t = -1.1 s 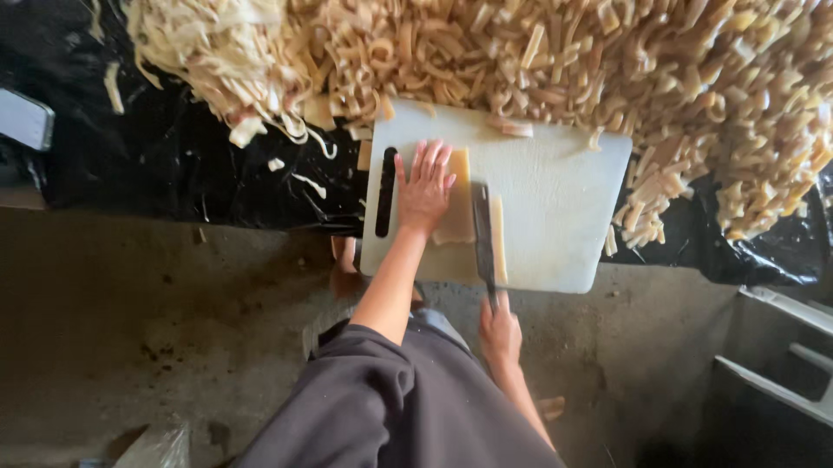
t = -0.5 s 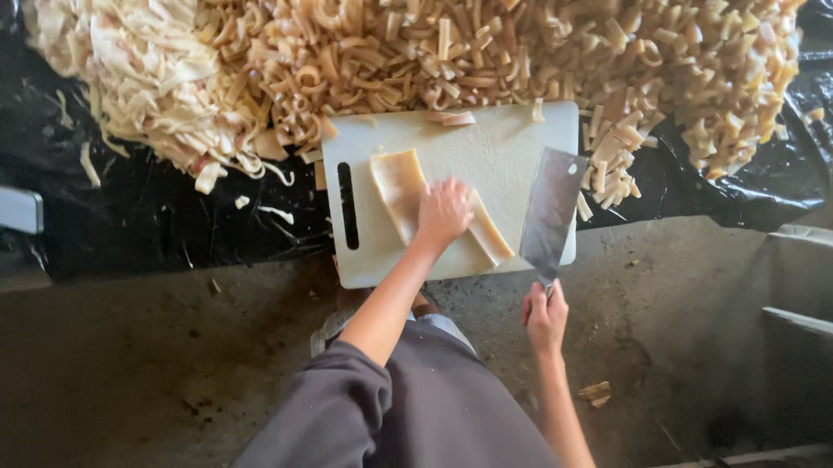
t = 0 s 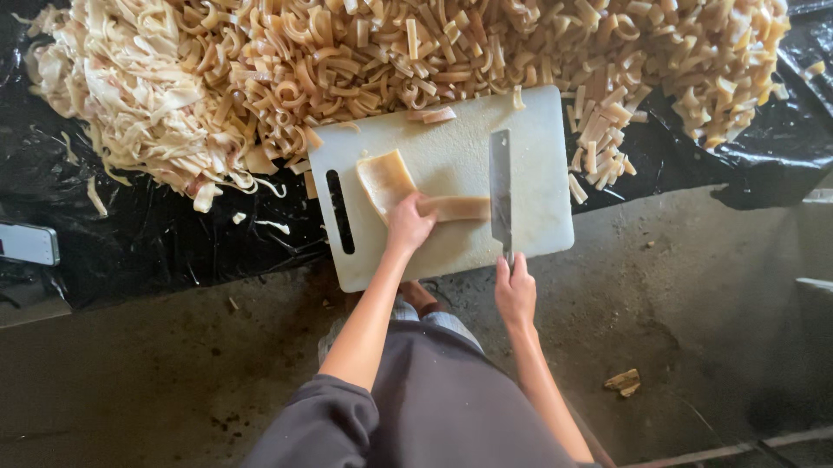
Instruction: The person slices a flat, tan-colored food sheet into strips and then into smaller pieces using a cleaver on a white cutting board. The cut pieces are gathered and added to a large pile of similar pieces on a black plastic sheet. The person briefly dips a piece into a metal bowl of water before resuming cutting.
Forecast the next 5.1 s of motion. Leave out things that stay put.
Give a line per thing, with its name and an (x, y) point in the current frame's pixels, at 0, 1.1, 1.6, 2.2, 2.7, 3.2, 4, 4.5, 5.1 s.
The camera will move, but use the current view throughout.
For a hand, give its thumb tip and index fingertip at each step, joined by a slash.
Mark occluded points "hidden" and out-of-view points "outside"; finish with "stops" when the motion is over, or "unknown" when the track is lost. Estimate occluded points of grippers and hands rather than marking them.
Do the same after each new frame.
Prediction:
steel cleaver: (501, 192) (503, 155) (478, 168) (480, 158) (487, 159) (491, 148) (461, 159) (466, 160) (537, 131)
flat tan food sheet: (388, 186) (388, 186) (388, 186) (388, 186) (388, 186) (388, 186) (388, 186) (388, 186) (406, 161)
tan food strip: (454, 208) (460, 196) (455, 193) (453, 194) (455, 194) (454, 190) (443, 189) (452, 183) hidden
left hand: (437, 209)/(427, 197) (436, 198)/(428, 192) (443, 194)/(432, 187) (432, 187)/(428, 189) (434, 193)/(430, 189) (438, 190)/(433, 188) (437, 185)/(435, 183) (426, 185)/(422, 185) (455, 187)/(445, 158)
right hand: (504, 257)/(507, 263) (490, 228)/(498, 231) (483, 229)/(491, 235) (478, 230)/(486, 235) (481, 232)/(488, 237) (480, 229)/(485, 233) (466, 227)/(475, 233) (465, 221)/(472, 226) (516, 223)/(514, 227)

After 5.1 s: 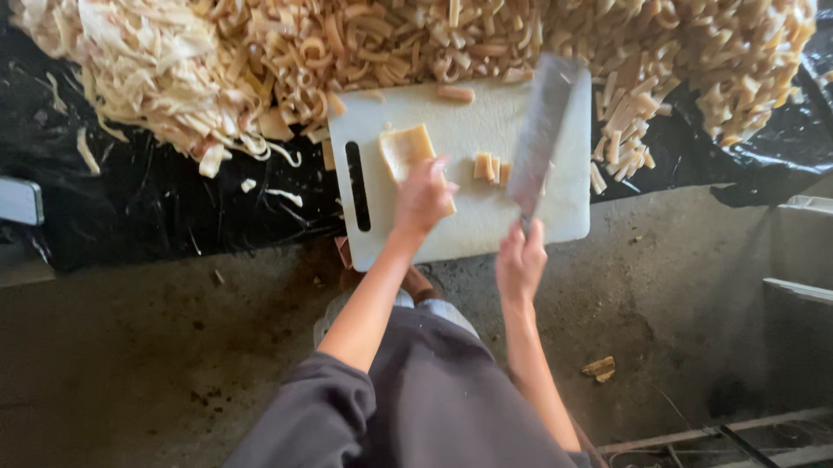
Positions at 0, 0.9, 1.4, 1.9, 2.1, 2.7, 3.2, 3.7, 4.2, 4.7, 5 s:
steel cleaver: (543, 137) (610, 232) (501, 186) (370, 121) (380, 140) (388, 164) (389, 171) (472, 183) (447, 187) (431, 165) (422, 164)
flat tan food sheet: (414, 161) (392, 162) (381, 163) (354, 163) (358, 166) (352, 171) (332, 163) (304, 180) (379, 202) stops
bunch of small tan food pieces: (493, 169) outside hidden hidden hidden hidden hidden hidden hidden hidden hidden
left hand: (458, 189)/(449, 160) (571, 22)/(604, 12) (372, 164)/(347, 139) (349, 153)/(345, 155) (353, 157)/(348, 158) (357, 152)/(352, 157) (342, 154)/(339, 163) (338, 187)/(336, 168) (363, 211)/(362, 212) stops
right hand: (521, 225)/(517, 230) (564, 292)/(555, 303) (492, 258)/(491, 271) (395, 206)/(404, 205) (396, 210)/(407, 208) (405, 234)/(417, 235) (411, 234)/(426, 231) (486, 248)/(492, 257) (461, 256)/(463, 265) (445, 228)/(455, 226) (438, 225)/(451, 218)

